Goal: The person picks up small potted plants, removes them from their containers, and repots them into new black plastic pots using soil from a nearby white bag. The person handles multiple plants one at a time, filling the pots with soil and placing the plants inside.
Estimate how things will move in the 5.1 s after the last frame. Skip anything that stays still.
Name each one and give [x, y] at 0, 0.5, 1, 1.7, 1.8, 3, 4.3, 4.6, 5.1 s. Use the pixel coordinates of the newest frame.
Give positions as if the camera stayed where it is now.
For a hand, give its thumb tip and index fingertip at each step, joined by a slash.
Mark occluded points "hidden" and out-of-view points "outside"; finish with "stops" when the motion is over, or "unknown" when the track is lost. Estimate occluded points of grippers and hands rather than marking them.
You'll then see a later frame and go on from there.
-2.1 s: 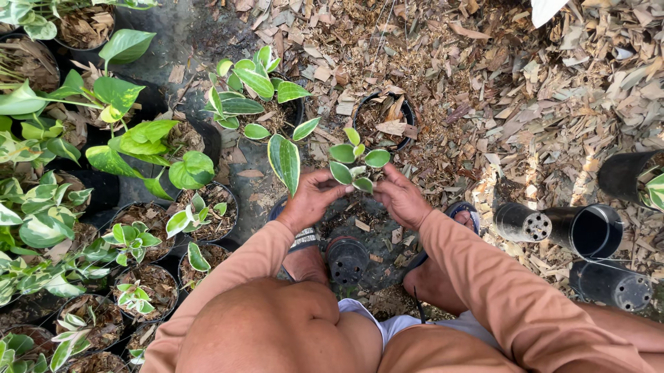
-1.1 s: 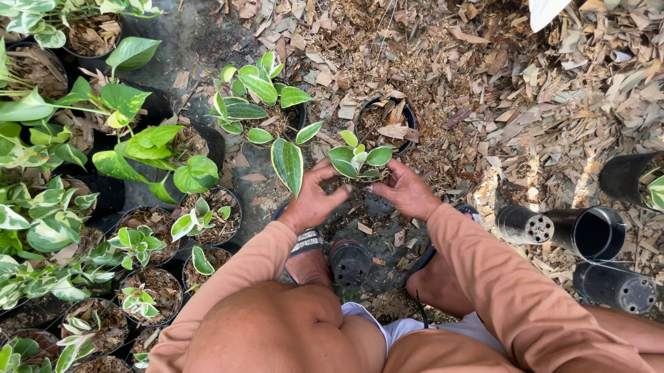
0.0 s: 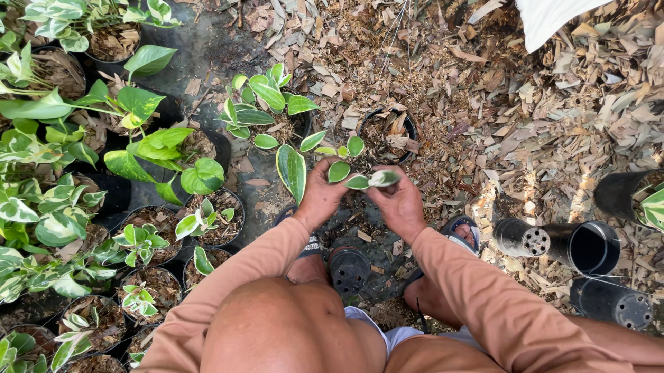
small variegated plant with root ball: [357, 172] [357, 172] [356, 170] [354, 167] [357, 168] [353, 170] [403, 133] [413, 117] [421, 124]
left hand: [354, 177]/[347, 164] [357, 175]/[354, 170] [355, 177]/[351, 173] [351, 176]/[347, 168] [354, 177]/[351, 169] [361, 191]/[356, 172] [399, 160]/[397, 123] [408, 145]/[404, 116] [420, 157]/[418, 133]
right hand: [367, 187]/[373, 172] [368, 185]/[369, 176] [367, 183]/[368, 173] [367, 182]/[370, 168] [365, 181]/[368, 171] [372, 197]/[378, 156] [409, 154]/[415, 132] [417, 150]/[420, 126] [423, 147]/[423, 119]

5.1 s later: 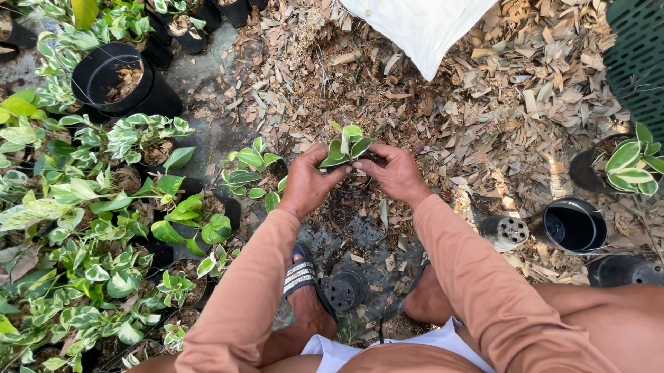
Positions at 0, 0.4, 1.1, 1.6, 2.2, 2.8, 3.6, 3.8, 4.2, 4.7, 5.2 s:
small variegated plant with root ball: [347, 148] [348, 150] [350, 162] [347, 162] [344, 149] [357, 163] [352, 173] [351, 173] [355, 175] [365, 186] [364, 182]
left hand: [348, 170]/[343, 154] [352, 173]/[343, 154] [349, 179]/[334, 158] [349, 180]/[336, 163] [347, 169]/[337, 156] [362, 177]/[349, 167] [357, 185]/[349, 179] [357, 183]/[349, 179] [359, 187]/[351, 173] [361, 199]/[356, 176] [360, 196]/[352, 177]
right hand: [357, 164]/[355, 146] [365, 155]/[356, 151] [360, 162]/[352, 158] [357, 167]/[351, 163] [358, 156]/[354, 152] [369, 165]/[367, 158] [380, 162]/[377, 155] [385, 168]/[395, 143] [386, 200]/[386, 175] [375, 142]/[371, 139] [382, 127]/[378, 125]

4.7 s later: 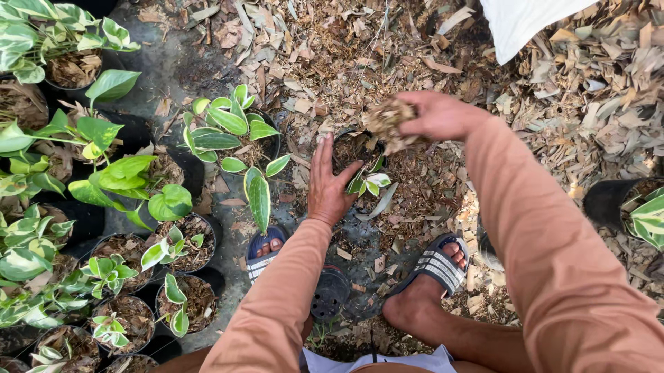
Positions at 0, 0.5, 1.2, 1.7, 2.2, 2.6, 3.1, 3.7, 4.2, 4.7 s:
small variegated plant with root ball: [368, 178] [368, 172] [360, 159] [354, 151] [353, 153] [356, 160] [354, 160] [352, 161] [355, 162] [359, 162]
left hand: [359, 190]/[361, 165] [359, 187]/[355, 164] [356, 176]/[353, 151] [356, 169]/[350, 159] [355, 173]/[349, 159] [356, 176]/[351, 159] [354, 178]/[350, 157] [354, 177]/[349, 156] [353, 177]/[350, 156] [354, 181]/[346, 167]
right hand: [400, 134]/[393, 125] [410, 111]/[403, 104] [395, 193]/[395, 162] [406, 182]/[398, 176] [378, 184]/[385, 168] [390, 183]/[395, 166] [376, 217]/[378, 193] [396, 163]/[398, 128] [391, 162]/[380, 142] [388, 158]/[368, 135]

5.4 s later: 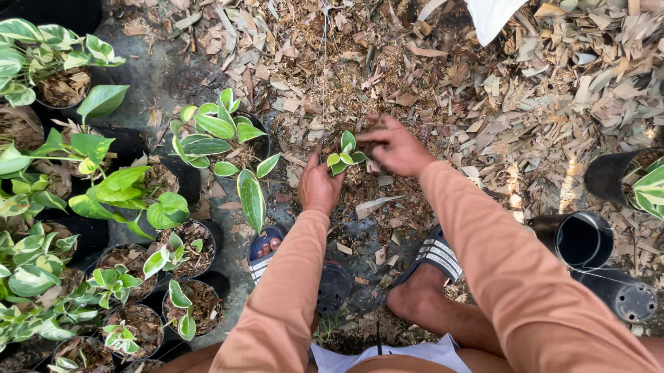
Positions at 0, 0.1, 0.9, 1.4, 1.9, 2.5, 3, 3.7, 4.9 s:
left hand: [343, 171]/[336, 161] [344, 171]/[335, 163] [342, 182]/[334, 165] [346, 170]/[338, 169] [335, 154]/[342, 157] [335, 160]/[333, 158] [337, 165]/[344, 168] [339, 180]/[327, 160] [336, 186]/[331, 142]
right hand: [378, 149]/[363, 138] [396, 144]/[382, 132] [370, 227]/[355, 210] [369, 224]/[355, 214] [362, 207]/[344, 195] [358, 188]/[361, 179] [352, 209]/[348, 180] [371, 191]/[375, 169] [384, 153]/[380, 133]

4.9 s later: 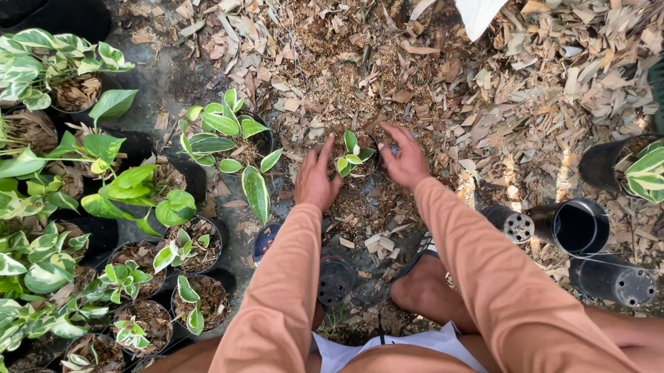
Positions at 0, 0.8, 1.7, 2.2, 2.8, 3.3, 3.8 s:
small variegated plant with root ball: [353, 155] [353, 154] [351, 151] [348, 152] [351, 152] [362, 144] [364, 163]
left hand: [338, 181]/[332, 138] [339, 180]/[332, 147] [337, 172]/[328, 155] [334, 172]/[331, 164] [327, 154]/[321, 133] [367, 142]/[364, 122] [375, 169]/[371, 151]
right hand: [384, 147]/[379, 128] [388, 144]/[356, 134] [371, 162]/[371, 146] [379, 164]/[371, 155] [350, 225]/[354, 194] [376, 232]/[355, 215] [386, 123]/[375, 116]

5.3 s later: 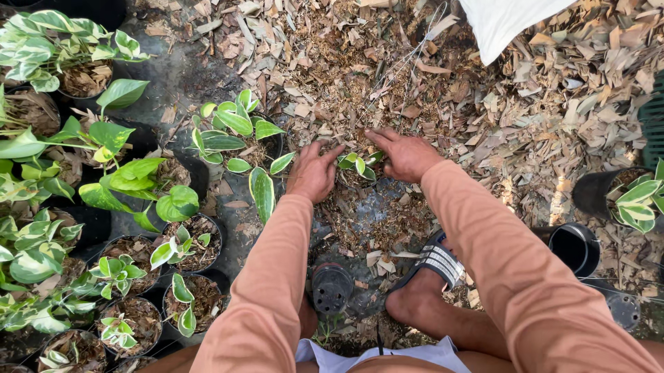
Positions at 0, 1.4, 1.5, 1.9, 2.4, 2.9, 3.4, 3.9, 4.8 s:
left hand: [331, 165]/[342, 149] [342, 180]/[334, 169] [342, 185]/[335, 169] [345, 181]/[341, 163] [344, 180]/[337, 166] [349, 178]/[338, 167] [356, 179]/[342, 173] [358, 181]/[340, 173] [363, 166]/[337, 171]
right hand: [390, 167]/[369, 132] [402, 180]/[394, 163] [392, 181]/[382, 161] [385, 175]/[371, 155] [384, 174]/[372, 156] [380, 199]/[375, 184] [364, 227]/[362, 209] [385, 243]/[378, 216] [400, 170]/[399, 143]

